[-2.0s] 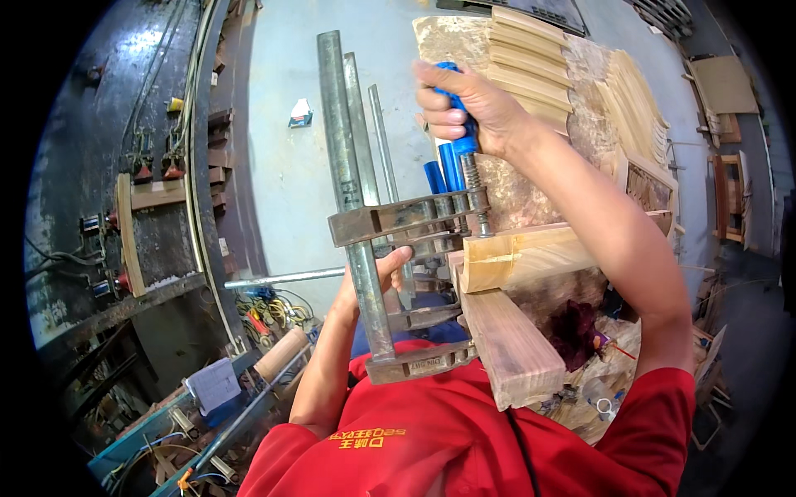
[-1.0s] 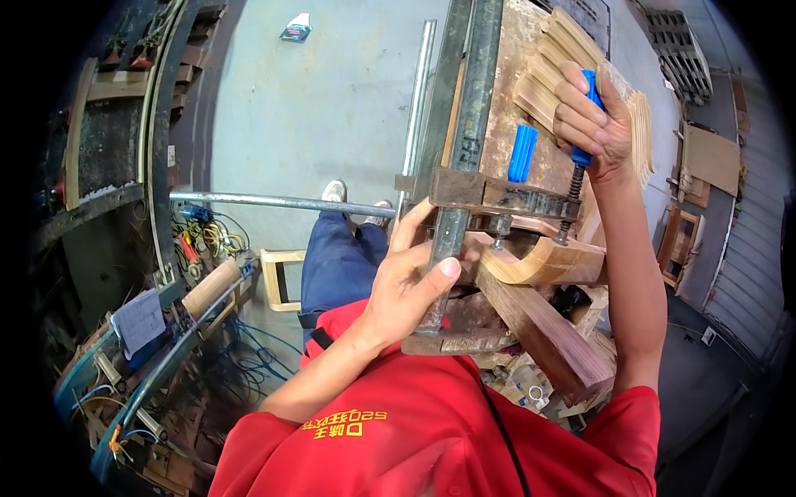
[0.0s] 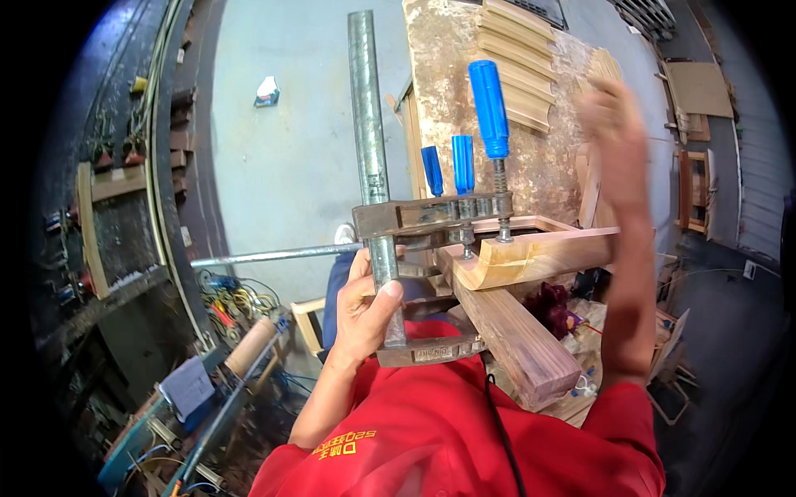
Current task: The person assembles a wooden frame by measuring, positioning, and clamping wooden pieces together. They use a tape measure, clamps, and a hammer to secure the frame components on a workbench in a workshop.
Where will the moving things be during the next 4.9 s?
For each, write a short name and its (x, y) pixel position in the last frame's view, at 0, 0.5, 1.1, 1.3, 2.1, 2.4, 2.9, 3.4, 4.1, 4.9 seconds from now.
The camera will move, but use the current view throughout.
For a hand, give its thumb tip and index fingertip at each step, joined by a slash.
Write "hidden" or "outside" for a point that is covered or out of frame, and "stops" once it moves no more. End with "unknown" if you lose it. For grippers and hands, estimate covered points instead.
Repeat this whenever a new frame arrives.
large F-clamp with blue handle: (410, 216) (385, 152) (503, 135) (514, 150) (612, 222) (637, 223) (638, 211) (631, 216) (631, 209) (631, 209)
curved wooden frame with clamped-on dark beam: (547, 258) (500, 227) (453, 308) (427, 327) (441, 312) (470, 303) (490, 286) (545, 309) (550, 317) (550, 317)
curved light wooden frame: (308, 323) (308, 323) (308, 323) (308, 323) (308, 323) (308, 323) (308, 323) (308, 323) (308, 323) (332, 315)
left hand: (399, 286)/(404, 300) (355, 221)/(369, 234) (425, 142)/(419, 162) (437, 146)/(419, 172) (561, 167)/(531, 173) (591, 158)/(563, 168) (597, 153)/(575, 165) (598, 118)/(586, 139) (355, 260)/(350, 254) (310, 317)/(315, 313)
right hand: (598, 109)/(604, 99) (615, 245)/(609, 230) (550, 369)/(550, 361) (521, 393)/(523, 385) (493, 404)/(500, 411) (524, 405)/(529, 404) (531, 396)/(532, 390) (512, 418)/(515, 404) (219, 331)/(218, 323) (270, 301)/(271, 300)

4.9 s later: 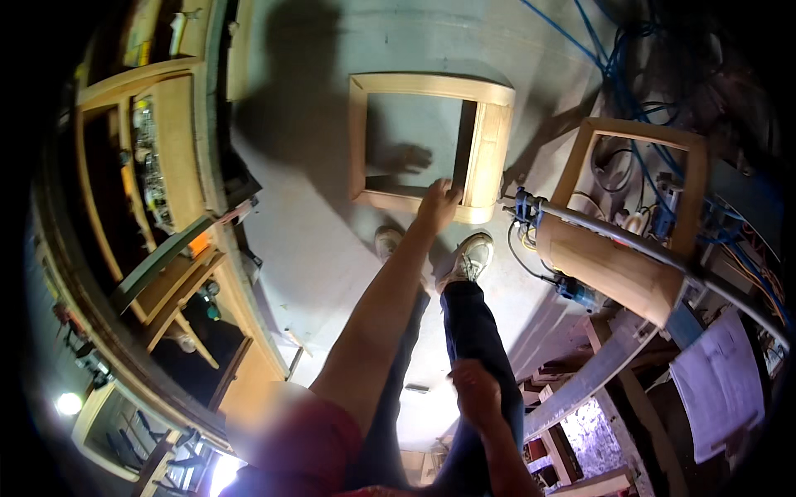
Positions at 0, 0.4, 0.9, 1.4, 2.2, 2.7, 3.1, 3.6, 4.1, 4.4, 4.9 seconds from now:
curved light wooden frame: (429, 147) (436, 163) hidden hidden hidden hidden hidden hidden hidden hidden hidden
curved light wooden frame: (626, 217) (626, 217) (626, 217) (626, 217) (626, 217) (626, 217) (626, 217) (626, 217) (626, 217) (626, 217) (629, 202)
long steel pipe clamp with blue head: (647, 248) (647, 248) (647, 248) (647, 248) (647, 248) (647, 248) (647, 248) (647, 248) (647, 248) (647, 248) (659, 216)
left hand: (461, 191)/(453, 183) (488, 187)/(476, 186) outside unknown
right hand: (457, 373)/(456, 371) (469, 359)/(468, 355) (635, 494)/(619, 422) outside unknown

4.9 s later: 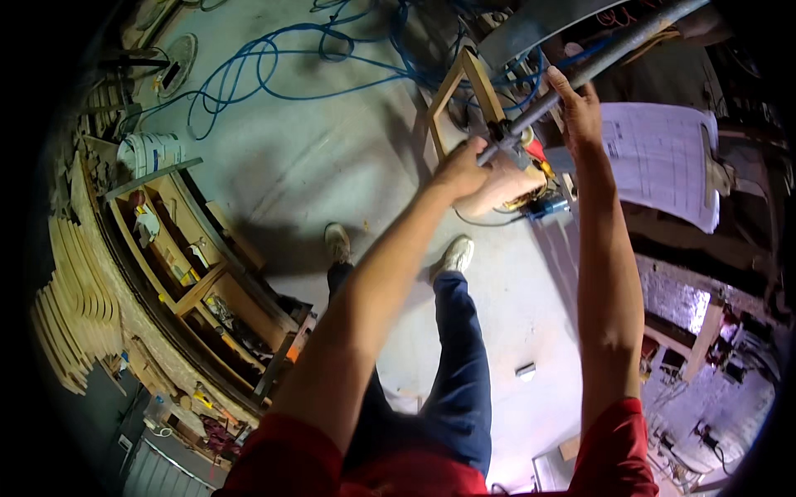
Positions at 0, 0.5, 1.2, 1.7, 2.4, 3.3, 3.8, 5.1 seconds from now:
curved light wooden frame: (483, 137) (437, 150) (362, 193) (382, 208) (396, 190) (384, 188) stops
long steel pipe clamp with blue head: (541, 106) (487, 138) (310, 165) (360, 163) (407, 166) (389, 174) (313, 190) hidden
left hand: (488, 168)/(478, 149) (471, 215)/(457, 182) (348, 142)/(348, 141) (388, 157)/(382, 157) (408, 144)/(396, 142) (396, 151)/(392, 154) (383, 180)/(387, 192) unknown
right hand: (553, 73)/(560, 75) (472, 129)/(482, 148) (461, 255)/(449, 266) (429, 286)/(419, 292) (487, 244)/(482, 253) (446, 272)/(445, 270) (509, 292)/(512, 290) outside

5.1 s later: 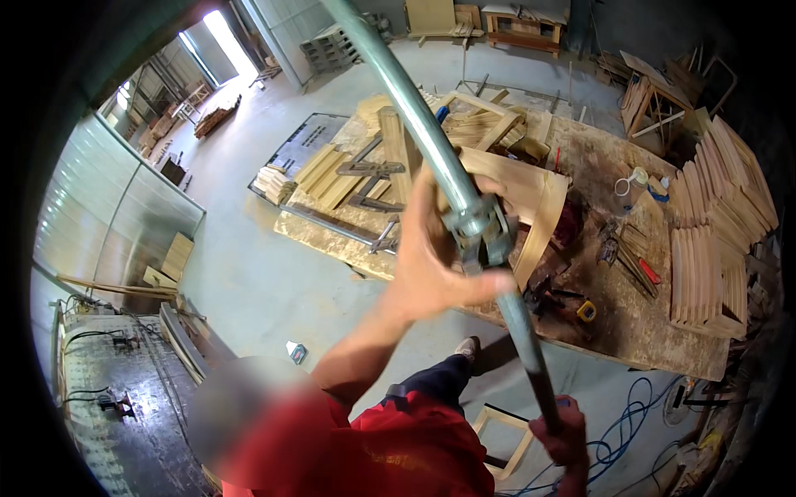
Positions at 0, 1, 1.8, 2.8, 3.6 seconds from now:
long steel pipe clamp with blue head: (488, 248) (434, 137) (485, 168) (462, 161) (481, 178)
left hand: (521, 287)/(463, 154) (379, 98)/(376, 103) (381, 133)/(394, 143) (386, 134)/(399, 149) (379, 133)/(389, 141)
right hand: (531, 426)/(544, 427) (637, 213)/(634, 225) (593, 195)/(600, 216) (614, 198)/(612, 226) (618, 259)/(615, 244)

